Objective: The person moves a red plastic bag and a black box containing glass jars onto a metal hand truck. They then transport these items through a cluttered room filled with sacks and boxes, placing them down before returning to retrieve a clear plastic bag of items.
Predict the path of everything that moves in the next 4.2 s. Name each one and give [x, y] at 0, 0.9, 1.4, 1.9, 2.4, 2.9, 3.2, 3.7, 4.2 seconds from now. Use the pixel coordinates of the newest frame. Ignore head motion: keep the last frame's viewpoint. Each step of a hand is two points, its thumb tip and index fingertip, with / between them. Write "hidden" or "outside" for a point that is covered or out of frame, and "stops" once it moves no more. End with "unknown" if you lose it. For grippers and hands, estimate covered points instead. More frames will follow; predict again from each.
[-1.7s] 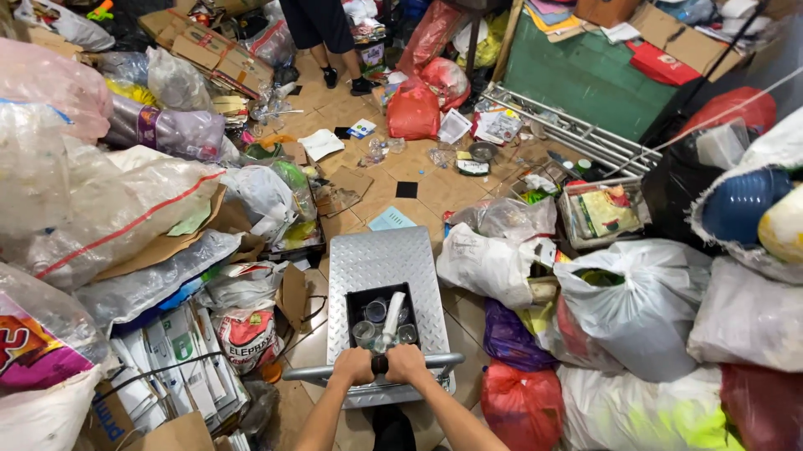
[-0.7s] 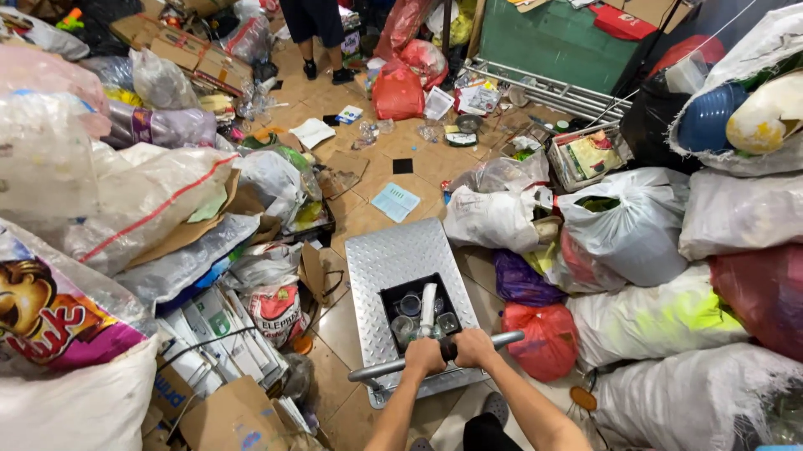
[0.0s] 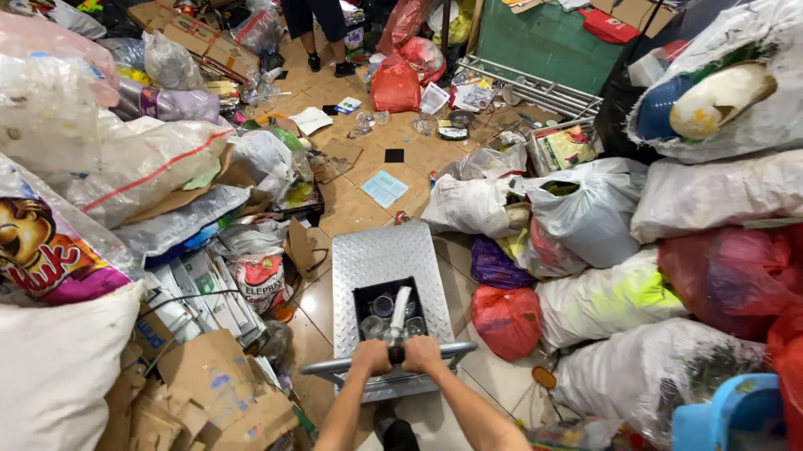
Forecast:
metal platform hand truck: [390, 307] [392, 401] outside outside outside outside outside outside outside
black box of jars and cups: [390, 313] [393, 407] outside outside outside outside outside outside outside
left hand: [384, 363]/[382, 358] outside outside outside outside outside outside outside outside
right hand: [410, 361]/[411, 356] outside outside outside outside outside outside outside outside

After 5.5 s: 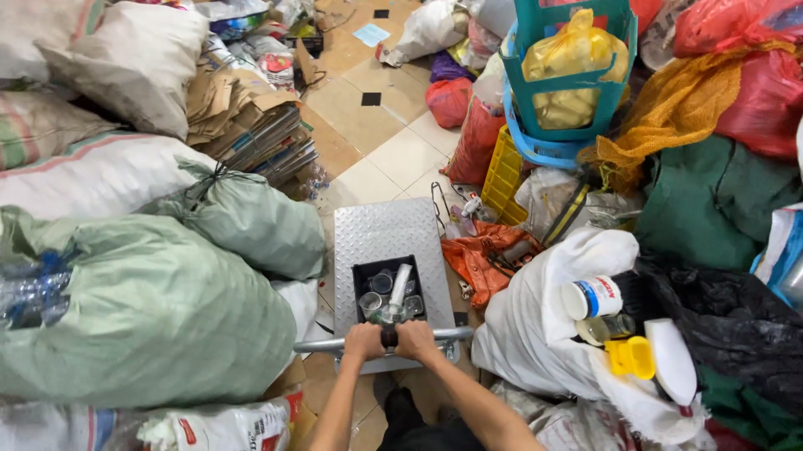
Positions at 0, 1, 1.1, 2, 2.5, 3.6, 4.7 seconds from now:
metal platform hand truck: [393, 281] [396, 369] [395, 382] [452, 449] outside outside [456, 414]
black box of jars and cups: [389, 292] [402, 381] [400, 395] outside outside outside [447, 444]
left hand: [380, 345]/[377, 339] [412, 446]/[407, 438] outside outside outside outside outside
right hand: [401, 343]/[402, 336] [433, 449]/[437, 436] outside/[440, 447] outside outside outside outside

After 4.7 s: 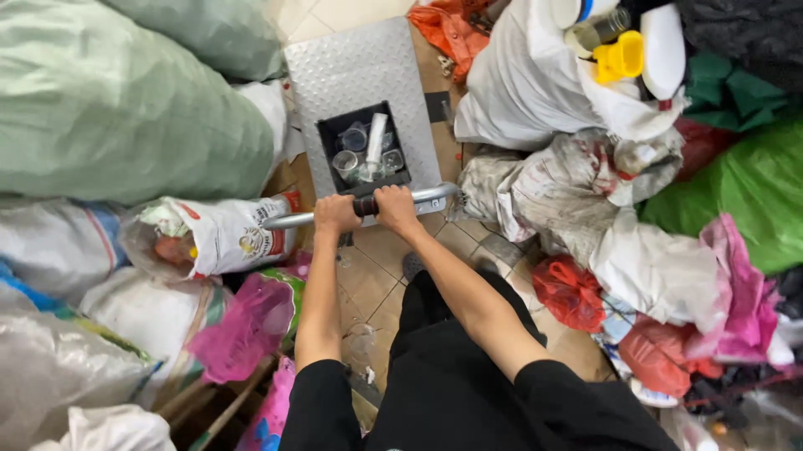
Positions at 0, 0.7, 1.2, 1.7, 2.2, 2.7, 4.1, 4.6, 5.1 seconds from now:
metal platform hand truck: [363, 123] [348, 139] [348, 161] [356, 157] [360, 182] [353, 195] [434, 287] [396, 269] [396, 269]
black box of jars and cups: [363, 148] [302, 154] [319, 206] [363, 262] [348, 281] [314, 329] outside [507, 385] [471, 286]
left hand: [355, 212]/[350, 204] [350, 217]/[344, 211] [369, 250]/[363, 240] [391, 266]/[387, 253] [402, 245]/[401, 242] [400, 255]/[397, 257] [506, 393]/[491, 374] [467, 311]/[446, 296] [425, 277]/[400, 274]
right hand: [381, 209]/[380, 199] [373, 213]/[375, 207] [395, 241]/[396, 230] [416, 240]/[417, 234] [431, 232]/[432, 224] [437, 263]/[441, 255] [516, 374]/[511, 359] [488, 316]/[489, 285] [484, 264]/[493, 242]

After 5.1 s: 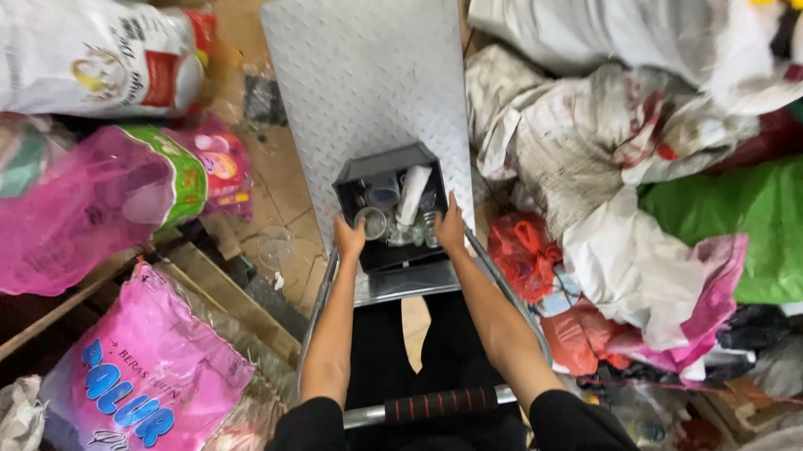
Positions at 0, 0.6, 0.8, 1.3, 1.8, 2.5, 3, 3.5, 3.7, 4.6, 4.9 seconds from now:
metal platform hand truck: [374, 144] [374, 144] [374, 144] [374, 144] [374, 144] [374, 144] [374, 144] [374, 144] [374, 144] [472, 235] [433, 207]
black box of jars and cups: [394, 207] [404, 280] [442, 328] outside outside outside outside outside stops
left hand: [363, 216]/[332, 206] [328, 284]/[318, 277] [353, 300]/[335, 286] [524, 338]/[523, 313] [786, 389]/[795, 355] [764, 312]/[781, 282] [802, 303]/outside [751, 398]/[771, 354] [736, 396]/[770, 358] [515, 383]/[493, 315] [478, 339]/[468, 326]
right hand: [438, 216]/[457, 190] [434, 278]/[439, 248] [466, 319]/[480, 293] [660, 423]/[683, 410] outside outside outside outside [795, 428]/outside [531, 378]/[490, 328] [532, 326]/[527, 309]

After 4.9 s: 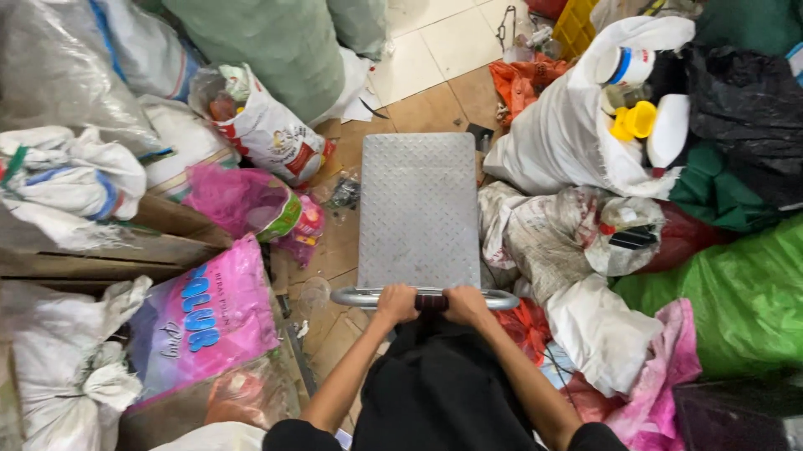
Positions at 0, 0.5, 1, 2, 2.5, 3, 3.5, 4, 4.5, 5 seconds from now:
metal platform hand truck: [419, 215] [428, 204] [431, 172] [440, 107] [470, 54] [491, 4] outside outside outside outside
left hand: [412, 305]/[410, 296] [418, 291]/[409, 277] [423, 252]/[414, 238] [418, 160]/[413, 153] [440, 94]/[437, 87] [473, 41]/[469, 35] outside outside outside outside
right hand: [446, 306]/[448, 298] [440, 288]/[440, 281] [442, 250]/[444, 245] [438, 161]/[442, 159] [461, 93]/[463, 93] [492, 40]/[495, 37] outside outside outside outside

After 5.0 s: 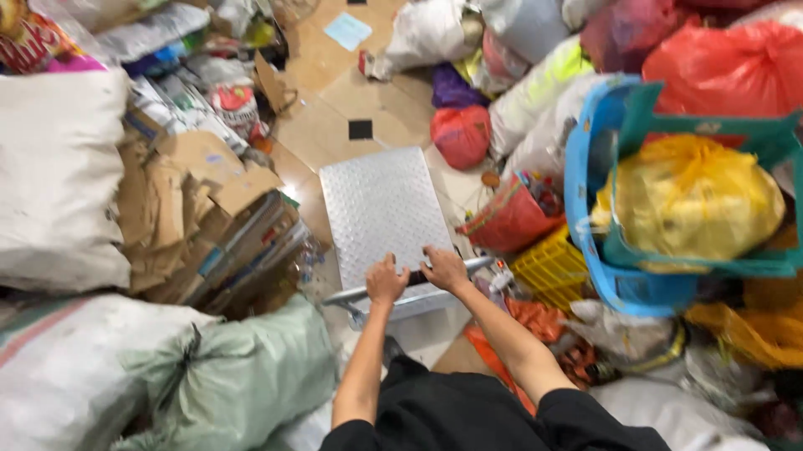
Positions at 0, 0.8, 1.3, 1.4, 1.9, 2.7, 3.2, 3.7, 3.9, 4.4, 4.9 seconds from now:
metal platform hand truck: [386, 225] [386, 109] [361, 45] [356, 37] outside outside outside outside outside outside outside
left hand: [406, 265]/[392, 262] [397, 150]/[384, 155] [369, 79]/[360, 89] [363, 68]/[355, 77] [336, 21]/[328, 29] outside outside outside outside outside outside
right hand: [420, 262]/[426, 254] [411, 136]/[418, 139] [379, 74]/[388, 79] [373, 64]/[382, 70] [350, 23]/[356, 28] outside outside outside outside outside outside

